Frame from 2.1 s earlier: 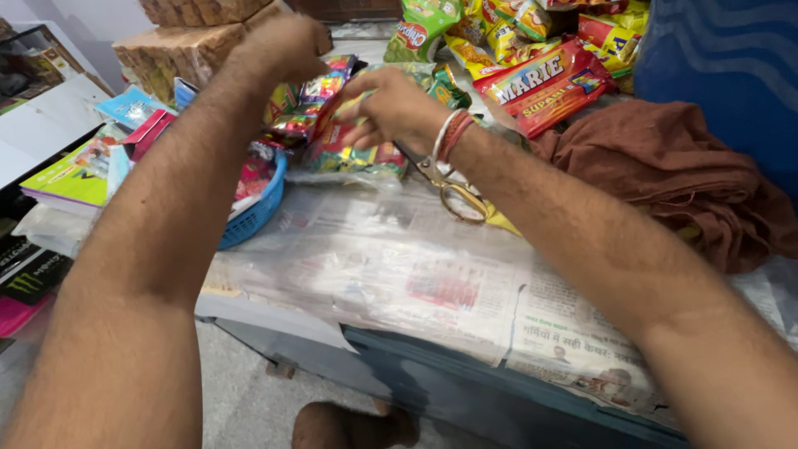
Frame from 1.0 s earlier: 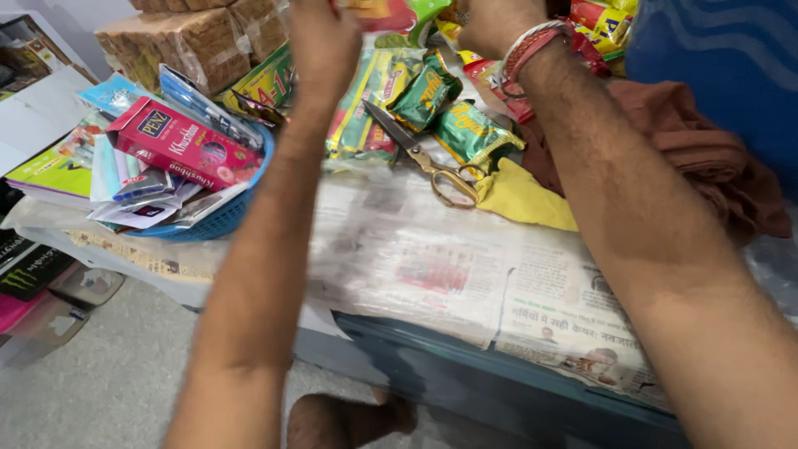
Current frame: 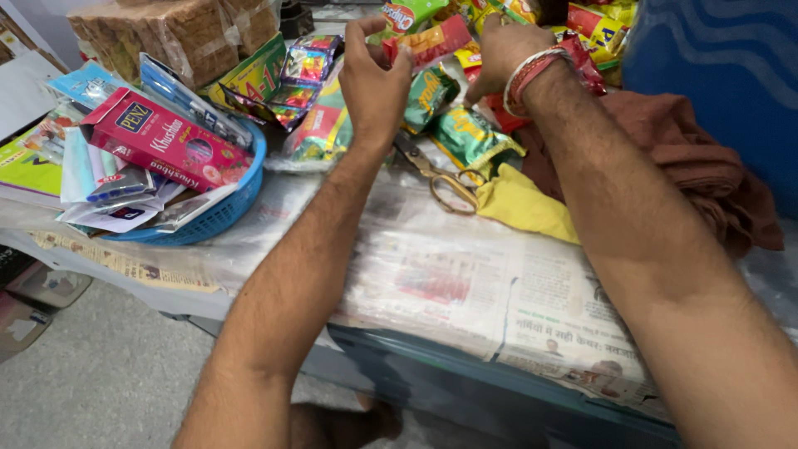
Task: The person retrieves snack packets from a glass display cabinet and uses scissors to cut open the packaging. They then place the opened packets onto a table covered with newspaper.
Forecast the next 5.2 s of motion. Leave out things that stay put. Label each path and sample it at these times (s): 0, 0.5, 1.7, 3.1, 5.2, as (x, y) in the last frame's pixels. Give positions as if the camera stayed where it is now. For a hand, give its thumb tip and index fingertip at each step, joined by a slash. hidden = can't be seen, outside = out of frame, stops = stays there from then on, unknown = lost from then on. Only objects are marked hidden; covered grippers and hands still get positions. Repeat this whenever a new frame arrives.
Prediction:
red Marie biscuit packet: (542, 82) (557, 77) (508, 69) (450, 75) hidden
small red and yellow packet: (428, 42) (430, 45) (426, 48) (387, 13) hidden
left hand: (405, 49)/(379, 22) (408, 53)/(384, 27) (409, 52)/(405, 45) (395, 20)/(404, 28) (367, 35)/(358, 21)
right hand: (477, 100)/(503, 27) (488, 85)/(508, 13) (468, 35)/(480, 43) (412, 19)/(406, 22) (413, 57)/(438, 55)

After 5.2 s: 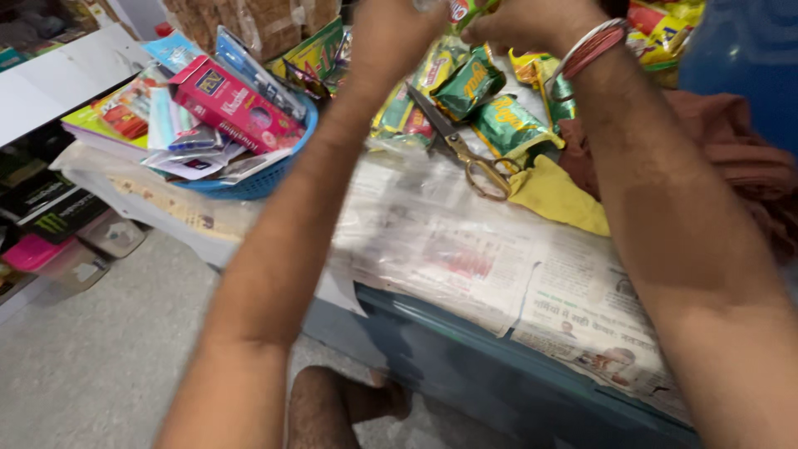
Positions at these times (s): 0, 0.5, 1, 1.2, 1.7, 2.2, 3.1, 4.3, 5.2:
brass-handled scissors: (459, 147) (459, 147) (456, 143) (457, 147) (460, 153) (498, 142) (516, 61) (489, 88) (510, 89)
clear bag of green and yellow packets: (411, 100) (411, 100) (396, 99) (402, 111) (461, 177) (485, 193) (459, 32) (436, 35) (520, 46)
left hand: (426, 17)/(419, 3) (402, 62)/(391, 54) (394, 73)/(382, 62) (399, 74)/(384, 68) (415, 154)/(389, 120) (398, 164)/(390, 130) outside (394, 27)/(365, 2) (407, 24)/outside
right hand: (468, 41)/(493, 41) (464, 112)/(477, 107) (463, 159)/(464, 141) (466, 159)/(472, 140) (479, 175)/(481, 163) (490, 137)/(500, 157) (489, 85)/(495, 90) (500, 91)/(492, 126) (537, 84)/(499, 112)

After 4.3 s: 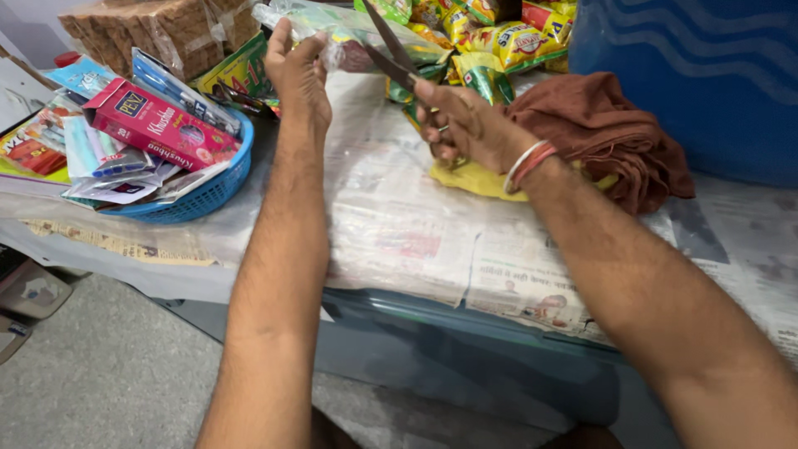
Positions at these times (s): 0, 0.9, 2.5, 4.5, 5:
brass-handled scissors: (414, 85) (429, 82) (509, 19) (408, 120) (421, 119)
clear bag of green and yellow packets: (355, 35) (384, 28) (378, 3) hidden hidden
left hand: (318, 38)/(287, 16) (331, 33)/(319, 0) outside unknown
right hand: (424, 86)/(422, 119) (453, 76)/(425, 105) (529, 20)/(475, 65) (416, 119)/(413, 154) (429, 114)/(422, 152)

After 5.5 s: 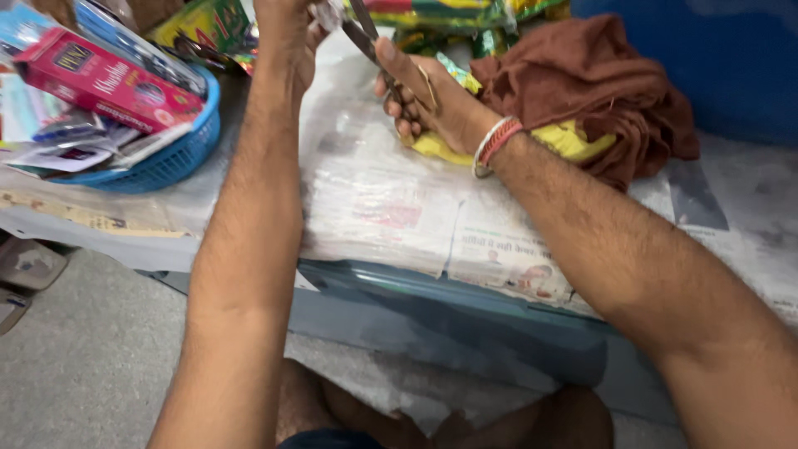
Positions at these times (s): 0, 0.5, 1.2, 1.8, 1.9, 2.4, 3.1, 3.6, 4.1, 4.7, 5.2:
brass-handled scissors: (384, 62) (381, 51) (373, 44) (371, 46) (370, 46) (369, 46) (366, 56) (367, 56) (370, 52) stops
clear bag of green and yellow packets: (443, 10) outside outside outside outside outside stops
left hand: outside (317, 1)/outside (311, 7)/outside (310, 6)/outside (310, 6)/outside outside (308, 3)/outside (310, 9)/outside (314, 6)/outside (316, 5)/outside outside
right hand: (391, 47)/(386, 97) (395, 44)/(386, 96) (390, 38)/(379, 93) (366, 60)/(378, 97) (366, 63)/(377, 98) (366, 63)/(377, 99) (364, 73)/(376, 107) (371, 68)/(378, 105) (374, 64)/(374, 99) (382, 51)/(379, 94) (375, 61)/(374, 92)

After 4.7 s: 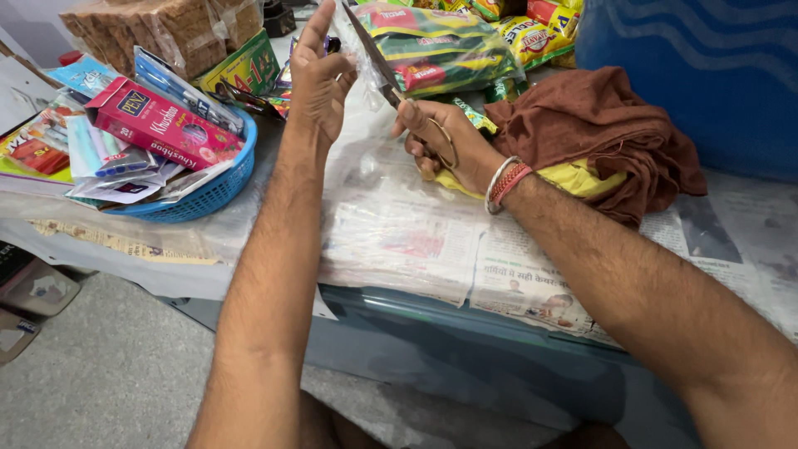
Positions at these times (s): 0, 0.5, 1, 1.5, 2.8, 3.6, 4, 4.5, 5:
brass-handled scissors: (399, 99) (399, 100) (399, 98) (368, 86) (369, 81) (370, 88) stops
left hand: (348, 63)/(328, 4) (346, 59)/outside (347, 53)/outside (327, 43)/(304, 17) (320, 48)/(329, 69) (322, 53)/(320, 66) (322, 51)/(320, 66) (322, 48)/(321, 64) (323, 52)/(327, 61)
right hand: (408, 104)/(401, 139) (401, 112)/(397, 137) (402, 109)/(398, 137) (370, 95)/(372, 128) (376, 92)/(379, 131) (373, 98)/(379, 132) (373, 93)/(376, 132) (371, 98)/(378, 131) (376, 93)/(385, 132)

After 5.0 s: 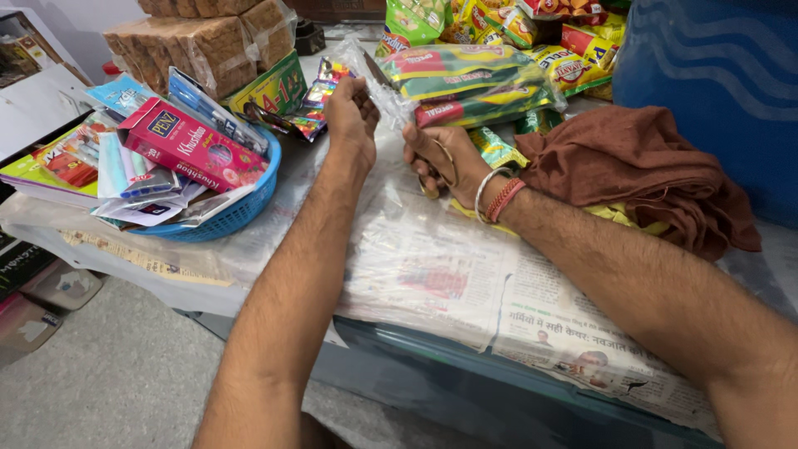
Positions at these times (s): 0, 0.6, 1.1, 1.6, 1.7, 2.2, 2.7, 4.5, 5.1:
brass-handled scissors: (409, 122) (412, 122) (404, 121) (400, 123) (399, 123) (393, 135) (396, 184) (403, 181) (403, 181)
clear bag of green and yellow packets: (469, 85) (474, 85) (472, 86) (470, 86) (470, 86) (463, 89) (440, 87) stops
strip of clear plastic: hidden hidden (360, 103) (363, 109) (363, 112) (346, 108) (296, 25) hidden hidden
left hand: (356, 77)/(359, 87) (356, 79)/(366, 85) (344, 82)/(349, 96) (341, 81)/(343, 98) (340, 80)/(344, 97) (319, 84)/(324, 98) (306, 57)/(303, 65) outside (58, 99)/(89, 111)
right hand: (410, 126)/(415, 163) (410, 126)/(413, 162) (411, 127)/(412, 166) (403, 135)/(405, 167) (401, 137)/(405, 167) (386, 155)/(408, 176) (387, 205)/(406, 185) (409, 168)/(423, 166) (405, 165)/(418, 163)

